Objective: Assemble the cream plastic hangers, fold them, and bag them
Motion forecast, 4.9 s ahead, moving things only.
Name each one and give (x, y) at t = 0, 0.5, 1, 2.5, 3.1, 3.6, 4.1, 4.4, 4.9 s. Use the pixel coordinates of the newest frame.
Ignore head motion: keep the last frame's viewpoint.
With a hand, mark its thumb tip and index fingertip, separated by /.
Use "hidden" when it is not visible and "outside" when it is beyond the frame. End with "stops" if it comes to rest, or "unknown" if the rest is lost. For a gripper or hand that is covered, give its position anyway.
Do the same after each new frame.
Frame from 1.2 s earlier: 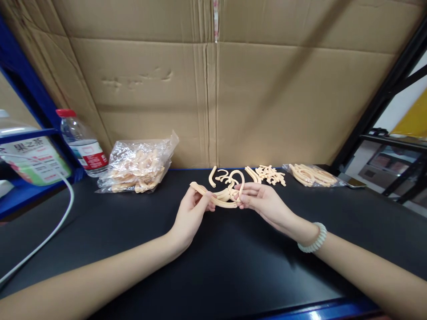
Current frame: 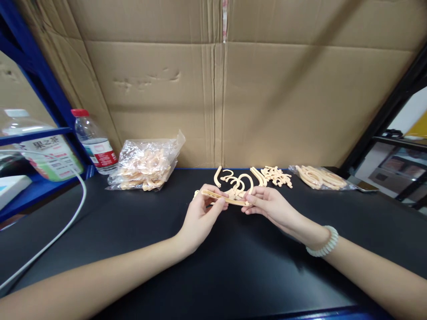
cream curved hanger arm: (222, 198) (223, 198) (221, 199) (216, 192) (214, 193) stops
cream hanger hook: (249, 180) (249, 181) (250, 180) (237, 186) (236, 188) (237, 190) hidden hidden hidden
cream curved hanger arm: (258, 175) (258, 175) (258, 175) (257, 173) (254, 182) (257, 179) (251, 186) (250, 187) (252, 189)
left hand: (225, 198)/(222, 197) (226, 196)/(221, 196) (225, 195)/(219, 198) (239, 206)/(227, 202) (238, 205)/(226, 200) (240, 209)/(227, 200) (241, 211)/(229, 203) stops
right hand: (242, 197)/(248, 201) (242, 196)/(247, 200) (242, 194)/(247, 200) (259, 180)/(256, 184) (261, 174)/(252, 178) (247, 196)/(246, 181) (240, 206)/(237, 192) (241, 207)/(237, 193) (239, 211)/(237, 199)

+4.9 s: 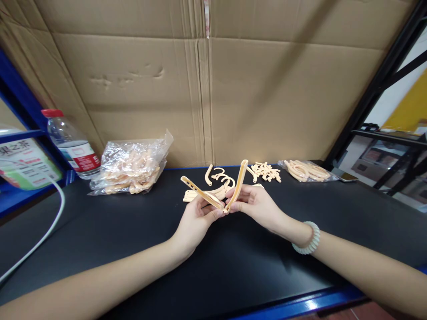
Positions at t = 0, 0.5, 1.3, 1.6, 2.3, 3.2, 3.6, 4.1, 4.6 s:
cream curved hanger arm: (202, 194) (201, 192) (194, 187) (203, 187) (209, 206) (212, 203) (213, 201) (215, 201) (212, 197)
cream hanger hook: hidden hidden (209, 179) (228, 170) (231, 186) (232, 185) (231, 183) stops
cream curved hanger arm: (239, 187) (238, 189) (247, 187) (246, 186) (244, 205) (243, 203) (241, 201) (241, 200) (238, 196)
left hand: (229, 211)/(220, 202) (226, 210)/(217, 202) (217, 195)/(207, 192) (194, 180)/(189, 176) (189, 203)/(188, 206) (212, 211)/(216, 212) (211, 211)/(216, 209) (211, 211)/(218, 208) (212, 212)/(219, 203)
right hand: (228, 209)/(227, 197) (226, 212)/(226, 204) (236, 194)/(237, 189) (249, 185)/(253, 182) (254, 204)/(256, 200) (245, 204)/(239, 193) (241, 200)/(236, 191) (237, 204)/(230, 191) (238, 196)/(230, 190)

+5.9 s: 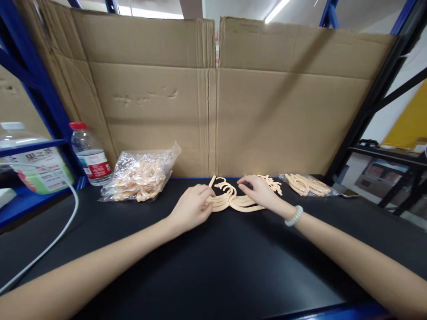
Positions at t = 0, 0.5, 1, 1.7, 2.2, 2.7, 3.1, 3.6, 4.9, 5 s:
cream curved hanger arm: (211, 181) (210, 187) (205, 185) (216, 214) (210, 207) (209, 204) (210, 207) (209, 211) stops
cream hanger hook: (221, 180) (218, 178) (229, 166) (243, 196) (240, 194) (242, 195) (242, 195) (235, 204) (237, 199) (237, 199)
left hand: (210, 203)/(215, 200) (217, 182)/(214, 179) (214, 179)/(212, 176) (224, 210)/(215, 204) (215, 212)/(206, 209) (212, 208)/(205, 207) (213, 212)/(208, 212) (214, 218)/(211, 218) (215, 215)/(210, 214) (216, 214)/(209, 213)
right hand: (241, 184)/(237, 185) (218, 176)/(222, 176) (226, 162)/(226, 166) (239, 183)/(238, 196) (239, 203)/(242, 204) (235, 212)/(240, 208) (236, 210)/(237, 209) (233, 212)/(232, 216) stops

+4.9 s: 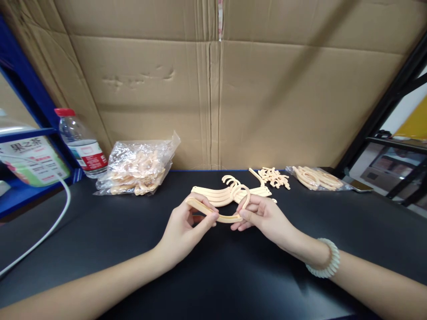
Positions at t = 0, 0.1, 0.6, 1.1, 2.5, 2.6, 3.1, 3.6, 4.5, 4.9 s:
cream curved hanger arm: (213, 215) (213, 214) (206, 207) (195, 205) (193, 208) (192, 208) (192, 211) (195, 210) (197, 216) (199, 211)
cream hanger hook: (244, 196) (244, 196) (243, 198) (229, 190) (225, 190) (224, 189) (215, 204) (213, 203) (213, 222) (214, 213)
cream curved hanger arm: (258, 176) (258, 176) (258, 176) (259, 176) (252, 181) (249, 181) (254, 183) (249, 198) (243, 198) (243, 200)
left hand: (217, 212)/(212, 211) (218, 212)/(211, 210) (224, 212)/(212, 200) (225, 214)/(217, 215) (225, 218)/(220, 215) (225, 218)/(219, 216) (227, 223)/(221, 216) (229, 225)/(220, 222) (231, 232)/(226, 226) (230, 231)/(225, 226)
right hand: (234, 211)/(238, 213) (235, 210)/(237, 212) (233, 210)/(233, 210) (265, 179)/(252, 176) (254, 186)/(253, 180) (251, 190)/(253, 180) (245, 196)/(245, 190) (234, 213)/(232, 201) (234, 215)/(231, 208) (233, 215)/(230, 209)

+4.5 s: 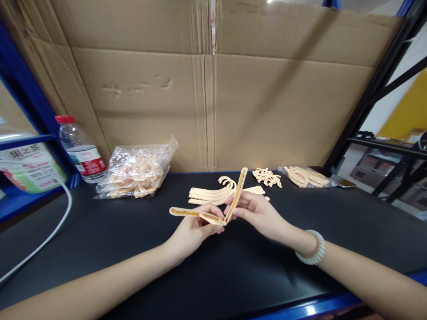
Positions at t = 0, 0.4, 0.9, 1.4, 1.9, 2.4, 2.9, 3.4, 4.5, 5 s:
cream curved hanger arm: (197, 213) (198, 208) (198, 204) (198, 202) (199, 200) (192, 197) (195, 200) (203, 210) (212, 207) (211, 203)
cream hanger hook: (211, 218) (212, 210) (212, 206) (213, 203) (217, 194) (211, 186) (222, 175) (231, 188) (227, 186) (229, 183)
cream curved hanger arm: (238, 195) (238, 195) (236, 199) (236, 202) (238, 196) (244, 196) (244, 202) (246, 212) (243, 204) (244, 202)
left hand: (228, 226)/(224, 221) (227, 225)/(223, 221) (226, 224)/(221, 221) (226, 221)/(220, 219) (226, 218)/(222, 214) (216, 204)/(214, 206) (199, 195)/(196, 193) (202, 213)/(201, 207) (213, 220)/(216, 200) (220, 229)/(222, 205)
right hand: (230, 210)/(227, 204) (230, 210)/(227, 205) (228, 212)/(226, 208) (226, 217)/(226, 213) (226, 214)/(228, 209) (239, 198)/(241, 195) (255, 201)/(261, 197) (259, 213)/(266, 208) (249, 205)/(242, 194) (238, 218)/(240, 192)

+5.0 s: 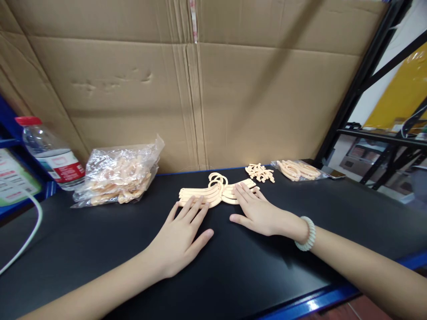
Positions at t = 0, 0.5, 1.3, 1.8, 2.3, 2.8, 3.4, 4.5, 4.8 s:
cream curved hanger arm: (200, 199) (198, 188) (198, 185) (197, 189) stops
cream curved hanger arm: (235, 196) (230, 186) stops
cream curved hanger arm: (201, 205) (200, 193) (200, 192) (199, 193) (200, 195) (200, 195) (200, 195) (200, 203) (199, 204)
cream hanger hook: (219, 182) (216, 174) (215, 175) (213, 177) stops
cream curved hanger arm: (235, 202) (231, 191) (231, 192) (231, 187) (232, 191) (233, 191) stops
assembled cream plastic hanger: (219, 190) (216, 183) stops
assembled cream plastic hanger: (218, 186) (215, 179) stops
left hand: (211, 232)/(212, 206) (206, 213)/(206, 192) (197, 208)/(201, 193) (197, 209)/(201, 196) (195, 209)/(203, 199) (194, 209)/(200, 197) (196, 207)/(200, 193) (197, 204)/(202, 200) (196, 204)/(202, 200)
right hand: (229, 218)/(231, 191) (223, 203)/(226, 182) (238, 191)/(232, 186) (242, 188)/(238, 191) (241, 194)/(241, 198) (242, 204)/(238, 201) (265, 170)/(259, 170) (263, 162)/(259, 162) (272, 151)/(269, 152)

